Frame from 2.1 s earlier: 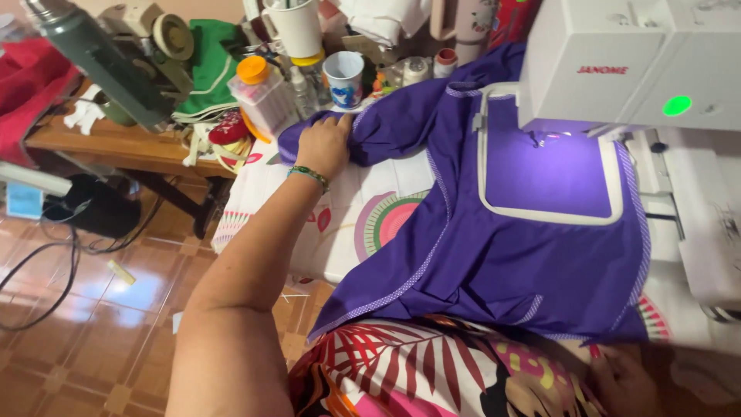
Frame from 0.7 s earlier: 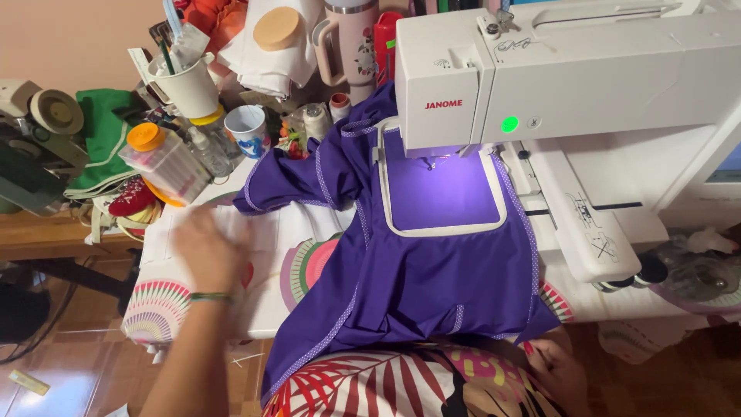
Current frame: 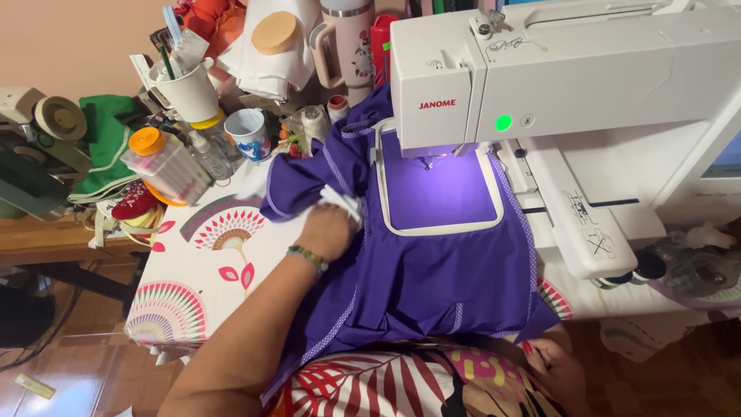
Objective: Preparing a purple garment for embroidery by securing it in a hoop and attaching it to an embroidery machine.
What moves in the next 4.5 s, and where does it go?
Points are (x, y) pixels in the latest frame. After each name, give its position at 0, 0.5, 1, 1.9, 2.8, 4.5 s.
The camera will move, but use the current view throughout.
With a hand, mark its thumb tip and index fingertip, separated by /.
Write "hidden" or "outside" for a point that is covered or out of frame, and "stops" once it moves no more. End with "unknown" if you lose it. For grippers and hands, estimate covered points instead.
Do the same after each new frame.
purple garment with dotted trim: (391, 237) (417, 244) stops
white stabilizer sheet: (340, 204) (324, 218) stops
left hand: (350, 217)/(351, 214) (277, 221)/(273, 205) (321, 245)/(314, 226) (281, 279)/(269, 256) (283, 280)/(275, 260) outside
right hand: (529, 349)/(526, 344) (531, 350)/(526, 350) (554, 356)/(548, 361) (731, 153)/outside outside outside

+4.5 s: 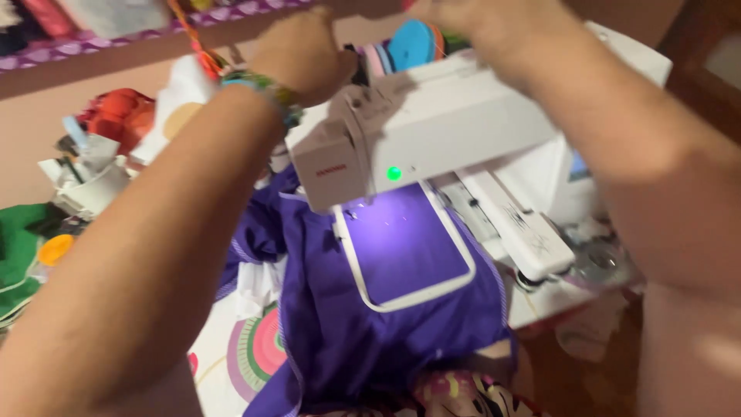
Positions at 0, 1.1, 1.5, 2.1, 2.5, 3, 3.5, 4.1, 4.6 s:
purple garment with dotted trim: (353, 295) (353, 295) (353, 295) (353, 295) (353, 295) (353, 295) (353, 295) (353, 295) (327, 308)
left hand: (345, 54)/(334, 30) (310, 22)/(295, 44) (300, 27)/(293, 52) (254, 199)/(241, 174) (340, 291)/(331, 262) (391, 321)/(363, 253) (391, 322)/(361, 249) (326, 242)/(324, 231) (281, 147)/(333, 147)
right hand: (460, 38)/(408, 22) (393, 43)/(383, 43) (389, 65)/(380, 46) (501, 226)/(507, 222) (530, 248)/(516, 224) (537, 259)/(500, 218) (542, 261)/(514, 229) stops

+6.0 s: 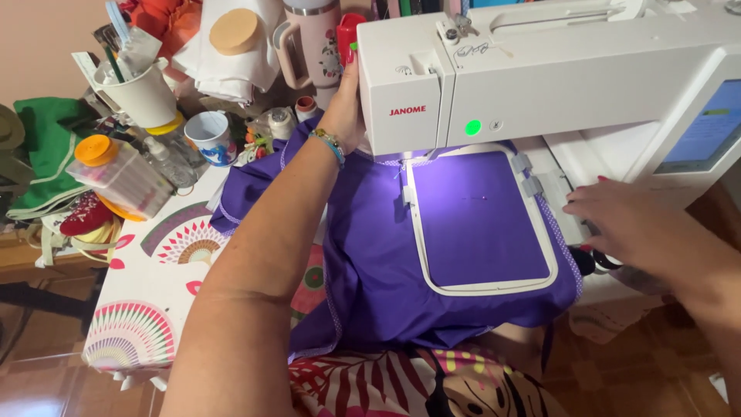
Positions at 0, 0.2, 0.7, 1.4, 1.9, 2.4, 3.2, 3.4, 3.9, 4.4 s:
left hand: (351, 52)/(395, 67) (353, 52)/(395, 66) (354, 55)/(394, 73) (381, 163)/(373, 160) (386, 173)/(393, 162) (384, 155)/(389, 153) (387, 157)/(392, 150) (388, 156)/(398, 148) (389, 183)/(393, 159) (393, 187)/(375, 182)
right hand: (589, 244)/(569, 212) (585, 243)/(566, 211) (578, 240)/(557, 203) (577, 236)/(550, 197) (581, 228)/(552, 200) (581, 231)/(555, 201) (581, 233)/(554, 204) (579, 235)/(554, 206) (576, 234)/(550, 207) (580, 242)/(554, 208)

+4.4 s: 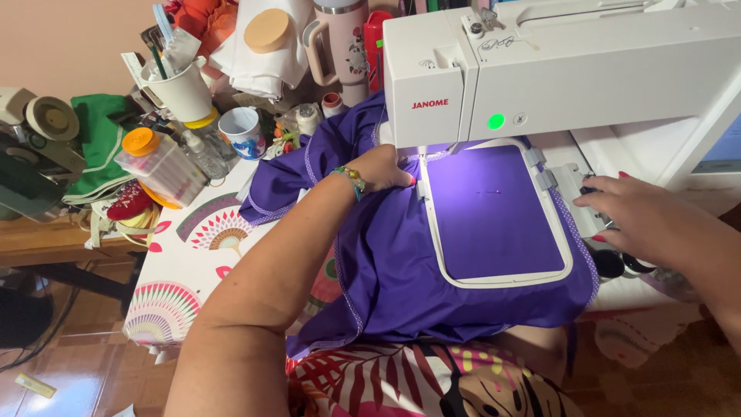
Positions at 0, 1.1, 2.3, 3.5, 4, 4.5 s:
purple garment with dotted trim: (415, 237) (410, 232) (398, 219) (388, 213) (393, 217) (394, 218)
white embroidery hoop: (494, 211) (487, 207) (477, 202) (473, 199) (481, 205) (478, 205)
left hand: (412, 181)/(395, 175) (407, 176)/(396, 173) (395, 180)/(395, 153) (399, 200)/(397, 170) (405, 204)/(407, 173) (407, 207)/(408, 174)
right hand: (604, 240)/(578, 205) (487, 277)/(476, 270) (479, 276)/(469, 268) (484, 274)/(473, 267) (496, 285)/(486, 274) (491, 284)/(480, 274)

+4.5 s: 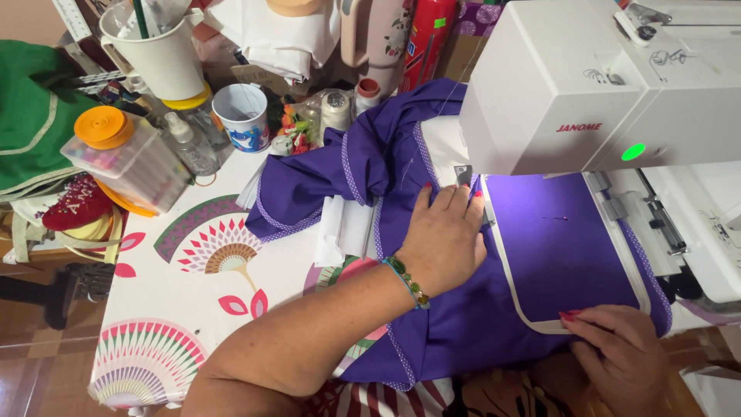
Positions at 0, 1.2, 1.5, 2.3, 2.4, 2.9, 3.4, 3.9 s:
purple garment with dotted trim: (461, 249) (471, 261) (468, 256) (464, 263) (466, 262) (476, 264) (459, 264) (464, 266)
white embroidery hoop: (559, 237) (566, 243) (566, 243) (563, 247) (567, 250) (562, 252) (556, 249) (566, 251)
left hand: (480, 237)/(480, 196) (479, 245)/(479, 208) (483, 242)/(482, 207) (472, 125)/(469, 154) (481, 109)/(485, 143) (487, 77)/(525, 89) (459, 168)/(470, 162) (484, 194)/(482, 183)
right hand: (575, 330)/(566, 320) (683, 320)/(682, 320) (679, 297)/(657, 299) (636, 315)/(615, 300) (641, 315)/(618, 300) (631, 318)/(619, 298) (627, 311)/(613, 298) (639, 314)/(623, 301)

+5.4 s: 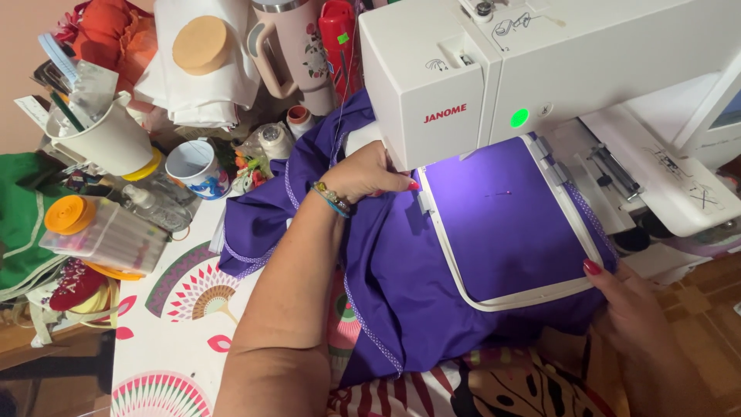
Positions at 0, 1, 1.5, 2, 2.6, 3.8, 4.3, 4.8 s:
left hand: (415, 188)/(391, 174) (375, 98)/(407, 98) (364, 74)/(405, 66) (357, 71)/(407, 60) stops
right hand: (587, 261)/(576, 250) (585, 262)/(570, 259) (586, 262)/(573, 254) (585, 262)/(573, 249) (591, 281)/(593, 265) (592, 312)/(593, 278) (585, 303)/(585, 263) (573, 303)/(567, 264)

